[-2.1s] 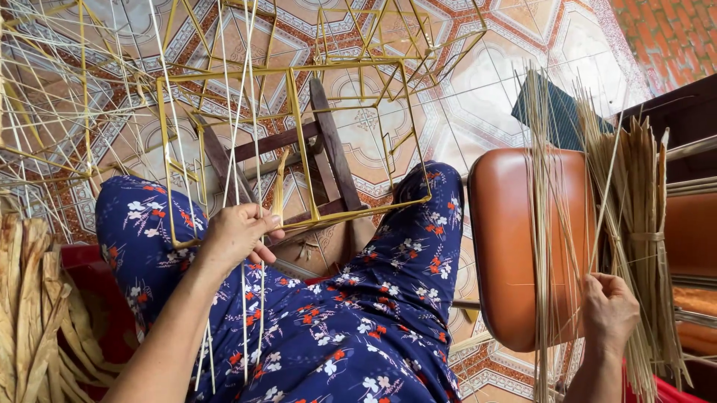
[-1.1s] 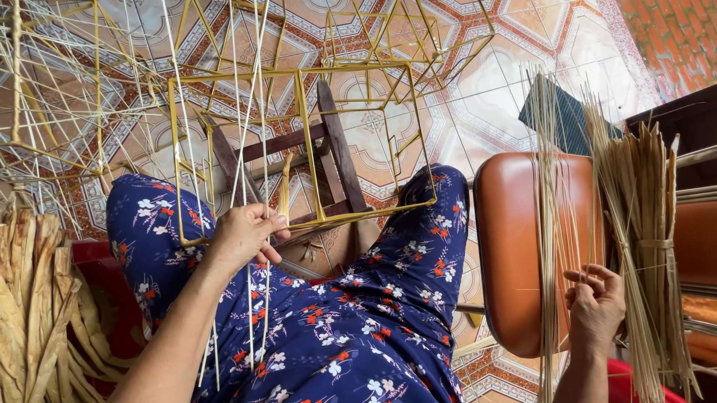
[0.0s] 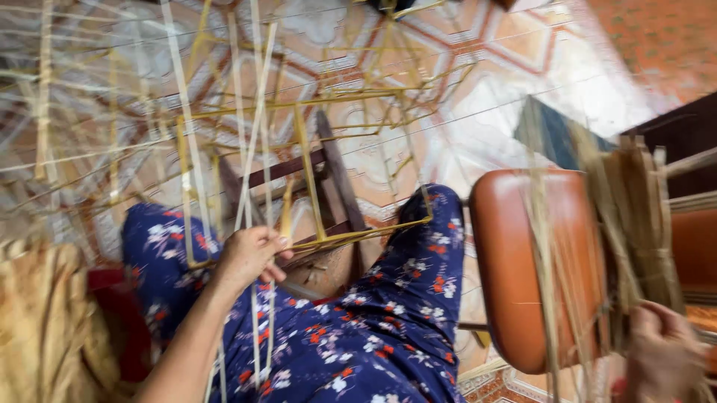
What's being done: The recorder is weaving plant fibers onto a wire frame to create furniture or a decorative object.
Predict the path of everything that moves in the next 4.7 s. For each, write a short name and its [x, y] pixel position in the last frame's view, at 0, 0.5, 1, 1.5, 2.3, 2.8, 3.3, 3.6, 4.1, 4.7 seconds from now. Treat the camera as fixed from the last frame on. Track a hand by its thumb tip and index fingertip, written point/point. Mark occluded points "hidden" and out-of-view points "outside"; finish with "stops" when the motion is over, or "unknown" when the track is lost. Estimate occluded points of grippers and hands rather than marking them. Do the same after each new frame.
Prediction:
short flat fiber strip: [287, 210] [286, 211] [280, 196] [270, 206] [287, 233] [296, 248] [299, 235] [296, 196] [315, 251] [318, 255]
thin pale reed stick: [501, 194] [387, 156] [257, 111] [278, 190] [280, 199] [286, 193] [279, 195] [277, 194] [283, 193] [275, 196]
left hand: [283, 241]/[284, 246] [283, 235]/[282, 240] [278, 233]/[280, 236] [269, 234]/[276, 230] [275, 232]/[275, 231] [283, 237]/[289, 239] [289, 238]/[286, 236] [290, 235]/[288, 240] [271, 235]/[281, 227] [302, 317]/[295, 315]

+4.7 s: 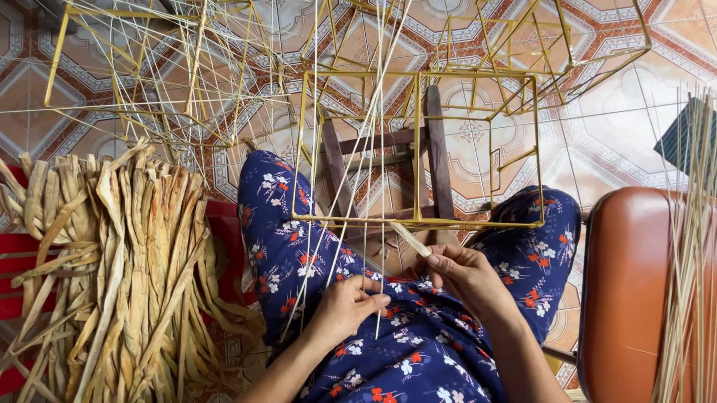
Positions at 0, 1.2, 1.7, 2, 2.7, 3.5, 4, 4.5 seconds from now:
yellow wire box frame: [418, 149] [433, 150] [414, 157] [417, 154] [415, 153] [420, 153] [423, 142] [418, 146]
short flat fiber strip: [412, 242] [434, 207] [412, 181] [413, 177] [412, 173] [404, 174] [395, 182] [401, 168]
thin pale reed stick: [382, 174] [392, 162] [390, 176] [390, 174] [393, 173] [383, 167] [384, 165] [391, 164]
thin pale reed stick: hidden hidden hidden [688, 276] [643, 280] [431, 119] [395, 155] [398, 165]
left hand: [385, 298]/[377, 294] [397, 220]/[399, 213] [397, 219]/[395, 225] [396, 218]/[395, 223] [394, 215]/[392, 217] [394, 213]/[395, 216] [391, 206]/[392, 205] [389, 209]/[387, 204]
right hand: [433, 257]/[425, 261] [438, 198]/[422, 196] [667, 312]/[677, 311] [685, 336]/[690, 341] outside [465, 94]/[463, 100] [400, 143]/[403, 150] [431, 202]/[428, 205]

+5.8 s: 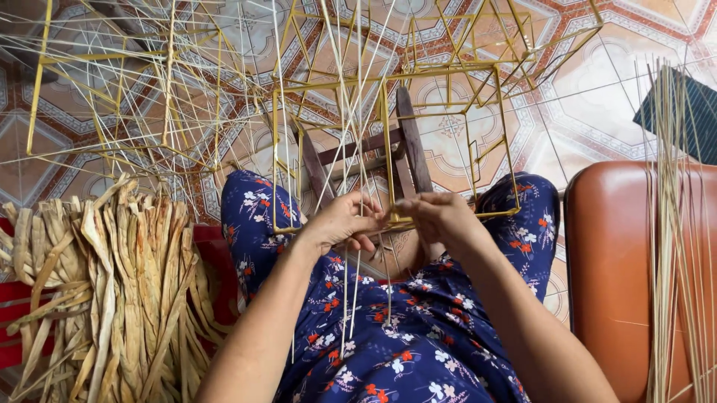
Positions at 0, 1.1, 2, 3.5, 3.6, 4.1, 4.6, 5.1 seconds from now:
short flat fiber strip: [393, 213] [404, 223] hidden [402, 227] [410, 236] [415, 202] [415, 234] [409, 202]
thin pale reed stick: [361, 168] [362, 166] [356, 172] [357, 174] [359, 174] [356, 176] [359, 171] [350, 181]
thin pale reed stick: [370, 179] [376, 165] [370, 166] [398, 162] [400, 162] [399, 158] [383, 166] [371, 171]
left hand: [381, 218]/[377, 212] [374, 215]/[372, 202] [388, 223]/[382, 229] [398, 227]/[401, 218] [400, 227]/[402, 221] [407, 221]/[399, 219] [399, 230]/[405, 223] [408, 223]/[405, 227]
right hand: [411, 204]/[399, 210] [427, 217]/[414, 223] [423, 224]/[413, 230] [409, 237]/[412, 230] [413, 245]/[413, 249] [431, 238]/[424, 228] [424, 236]/[419, 243] [641, 270]/[639, 263]

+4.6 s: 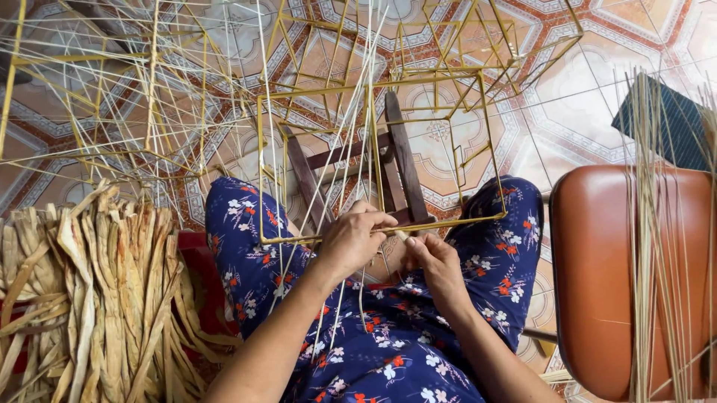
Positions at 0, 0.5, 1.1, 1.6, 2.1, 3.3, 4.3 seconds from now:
short flat fiber strip: [402, 236] [396, 204] [393, 204] [391, 202] [389, 202] [390, 207] [407, 232]
thin pale reed stick: [370, 168] [355, 173] [353, 174] [350, 174] stops
thin pale reed stick: hidden hidden [654, 272] [571, 166] [401, 206] [395, 187] [386, 197]
left hand: [386, 232]/[392, 225] [395, 226]/[392, 229] [394, 226]/[392, 230] [392, 221]/[392, 219] [394, 219]/[392, 215] [388, 217]/[381, 174] [388, 228]/[397, 224]
right hand: [411, 238]/[407, 245] [619, 268]/[617, 261] [667, 325]/[669, 323] [690, 161]/[691, 165] [407, 163]/[407, 169] [408, 234]/[402, 218] [419, 236]/[416, 243]

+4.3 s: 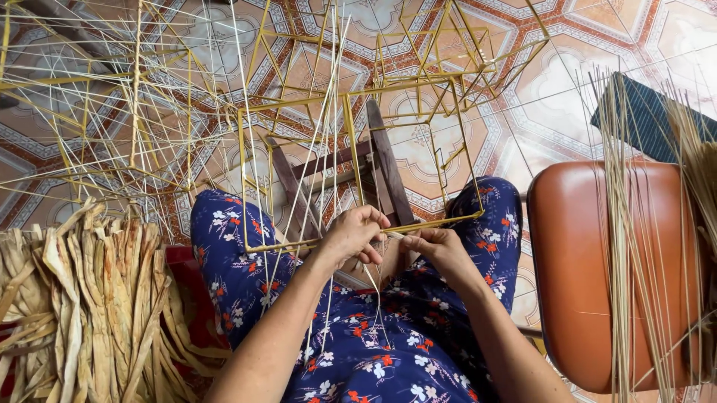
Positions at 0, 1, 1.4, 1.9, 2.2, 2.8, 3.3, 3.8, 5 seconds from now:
yellow wire box frame: [355, 165] [359, 163] [366, 165] [362, 165] [362, 165] [362, 178] [361, 173] [364, 161] [350, 166]
short flat fiber strip: [395, 235] [390, 233] [398, 233] [408, 232] [401, 217] [401, 220] [398, 217] hidden hidden
thin pale reed stick: [335, 179] [332, 173] [346, 176] [341, 162] [341, 167] [348, 186] [346, 187] [335, 169] [327, 181]
thin pale reed stick: [373, 201] [393, 284] [397, 308] [393, 309] [392, 300] [368, 207] [362, 201] [366, 190] [371, 188]
left hand: [376, 231]/[385, 227] [388, 218]/[385, 225] [386, 211]/[383, 208] [400, 229]/[399, 223] [397, 222]/[397, 224] [397, 225]/[398, 226] [388, 216]/[388, 219] [198, 264]/[192, 249] [388, 237]/[379, 234]
right hand: [406, 238]/[404, 245] [399, 237]/[393, 237] [416, 220]/[409, 233] [418, 217]/[407, 227] [447, 219]/[439, 214] [424, 227]/[425, 218] [398, 226]/[405, 223] [400, 215]/[412, 220] [397, 222]/[401, 216]

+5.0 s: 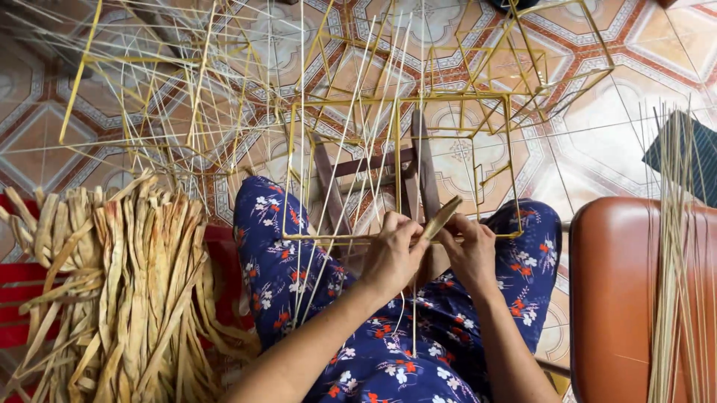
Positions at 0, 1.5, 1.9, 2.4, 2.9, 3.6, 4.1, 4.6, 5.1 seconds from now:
thin pale reed stick: [418, 190] [416, 289] stops
long flat fiber strip: [439, 221] [618, 291] [583, 272] [561, 252] [559, 255] [563, 260] [532, 256] [526, 246] [555, 259]
left hand: [429, 241]/[420, 237] [421, 231]/[426, 229] [421, 230]/[427, 223] [432, 229]/[434, 230] [430, 228]/[431, 230] [433, 224]/[430, 226] [435, 224]/[423, 220] [435, 229]/[427, 227] [434, 218]/[431, 230]
right hand: [438, 228]/[443, 222] [494, 236]/[493, 227] [464, 234]/[462, 229] [446, 248]/[445, 231] [440, 246]/[441, 231] [458, 235]/[454, 225] [469, 209]/[463, 218] [433, 239]/[429, 221] [435, 268]/[437, 265]

